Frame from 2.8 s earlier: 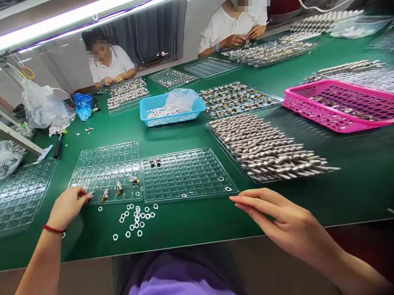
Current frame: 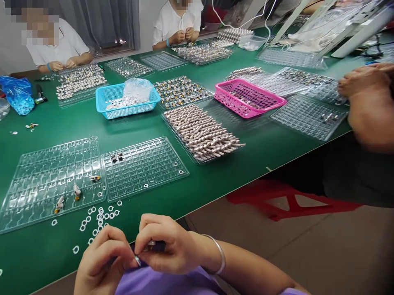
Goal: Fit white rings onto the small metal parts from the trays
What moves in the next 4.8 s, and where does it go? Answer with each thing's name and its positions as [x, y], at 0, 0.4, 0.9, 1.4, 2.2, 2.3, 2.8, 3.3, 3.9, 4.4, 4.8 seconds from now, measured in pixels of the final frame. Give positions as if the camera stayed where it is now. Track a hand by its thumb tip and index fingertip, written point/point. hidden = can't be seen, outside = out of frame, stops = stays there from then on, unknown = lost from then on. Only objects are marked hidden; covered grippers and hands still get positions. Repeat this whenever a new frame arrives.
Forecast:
earbud assembly with yellow battery: [139, 258] [143, 236] [146, 205] [143, 204] [140, 226] [140, 226] [140, 227] [137, 229] [135, 226] [133, 231] [132, 221]
white earbud shell: hidden [156, 229] [157, 200] [155, 207] [151, 218] [150, 220] [148, 222] [148, 221] [147, 217] [140, 233] [138, 231]
left hand: [128, 252]/[134, 265] [115, 247]/[125, 253] [112, 159]/[111, 162] [135, 199]/[132, 198] [139, 232]/[140, 222] [140, 233]/[141, 223] [136, 232]/[141, 224] [128, 235]/[128, 229] [133, 232]/[132, 222] [130, 229]/[131, 231] [129, 225]/[129, 218]
right hand: [140, 255]/[138, 257] [145, 235]/[147, 237] [146, 205]/[147, 208] [145, 208]/[146, 209] [145, 225]/[148, 228] [144, 227]/[146, 230] [143, 228]/[146, 232] [138, 231]/[138, 231] [134, 230]/[135, 227] [139, 228]/[135, 230] [141, 236]/[138, 221]

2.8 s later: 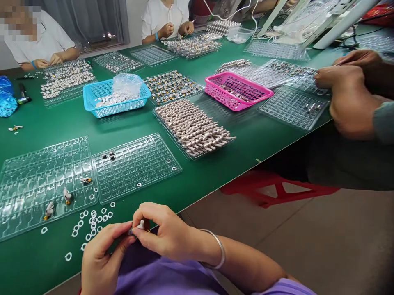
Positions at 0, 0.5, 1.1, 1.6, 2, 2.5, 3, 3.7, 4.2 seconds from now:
earbud assembly with yellow battery: [132, 231] [129, 233] [127, 230] [126, 235] [125, 225] [123, 228] [130, 237] stops
white earbud shell: [141, 225] [140, 224] [139, 220] [132, 238] [131, 234] [129, 235] [128, 249] [129, 240] [130, 239]
left hand: [130, 236]/[134, 227] [121, 239]/[121, 233] [125, 236]/[124, 226] [122, 234]/[123, 236] [121, 229]/[122, 222] [124, 233]/[120, 234] [125, 231]/[121, 240] [129, 237]/[121, 244] [130, 241]/[127, 236]
right hand: [136, 231]/[139, 236] [130, 235]/[130, 235] [126, 235]/[127, 231] [130, 233]/[128, 234] [133, 241]/[131, 224] [131, 240]/[129, 227] [131, 252]/[124, 237] [129, 250]/[130, 233] [133, 247]/[130, 236]

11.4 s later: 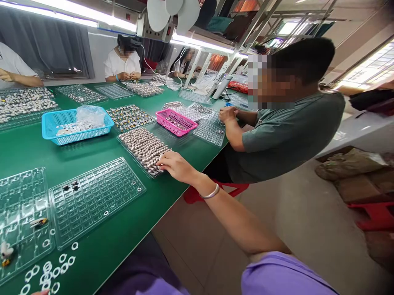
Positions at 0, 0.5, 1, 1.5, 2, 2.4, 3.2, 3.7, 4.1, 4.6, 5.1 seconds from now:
earbud assembly with yellow battery: [39, 223] [39, 223] [36, 231] [77, 270] [76, 287] outside outside [104, 239] [108, 235] [97, 277] [94, 277]
white earbud shell: hidden [160, 171] [125, 211] hidden hidden hidden hidden [117, 234] [122, 231] [116, 267] [111, 264]
right hand: [160, 166]/[157, 168] [161, 169]/[156, 170] [130, 212]/[122, 215] outside/[79, 271] [87, 284]/outside outside outside [107, 239]/[109, 243] [111, 236]/[112, 239] [104, 280]/[102, 281] [101, 277]/[103, 281]

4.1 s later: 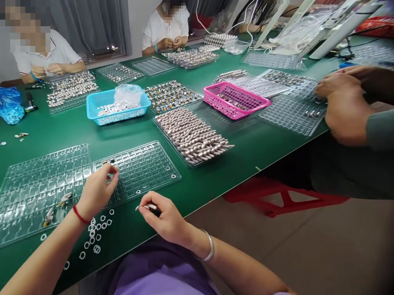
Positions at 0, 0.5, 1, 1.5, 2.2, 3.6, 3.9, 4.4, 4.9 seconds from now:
earbud assembly with yellow battery: [139, 208] [129, 239] [127, 238] [126, 240] [126, 245] [121, 242] [123, 237] [124, 239] [124, 242]
white earbud shell: [151, 207] [146, 236] [141, 232] [139, 234] [138, 232] [130, 243] [132, 244] [128, 245] [128, 248]
left hand: [118, 174]/[119, 175] [125, 234]/[126, 229] [130, 244]/[131, 235] [128, 245]/[130, 237] [124, 248]/[129, 242] [119, 244]/[116, 228] [122, 243]/[120, 238] [125, 248]/[123, 246] [126, 246]/[121, 248]
right hand: [141, 209]/[142, 212] [135, 243]/[133, 243] [132, 239]/[134, 243] [131, 240]/[134, 245] [124, 249]/[127, 244] [133, 250]/[125, 241] [133, 251]/[129, 238] [129, 255]/[128, 237] [126, 256]/[128, 243]

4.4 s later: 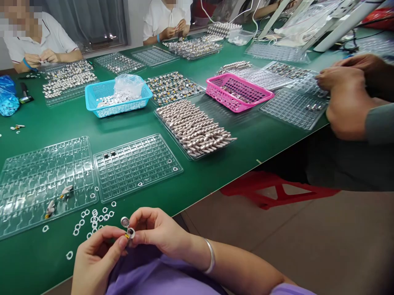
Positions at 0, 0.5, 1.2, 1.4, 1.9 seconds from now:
earbud assembly with yellow battery: [127, 229] [127, 232] [135, 236] [136, 237] [131, 234]
left hand: [127, 239]/[125, 236] [129, 236]/[124, 239] [128, 242]/[135, 234] stops
right hand: [132, 245]/[131, 228] [130, 246]/[131, 233] [134, 227]/[134, 232] [136, 251]/[138, 235] [136, 239]/[129, 243]

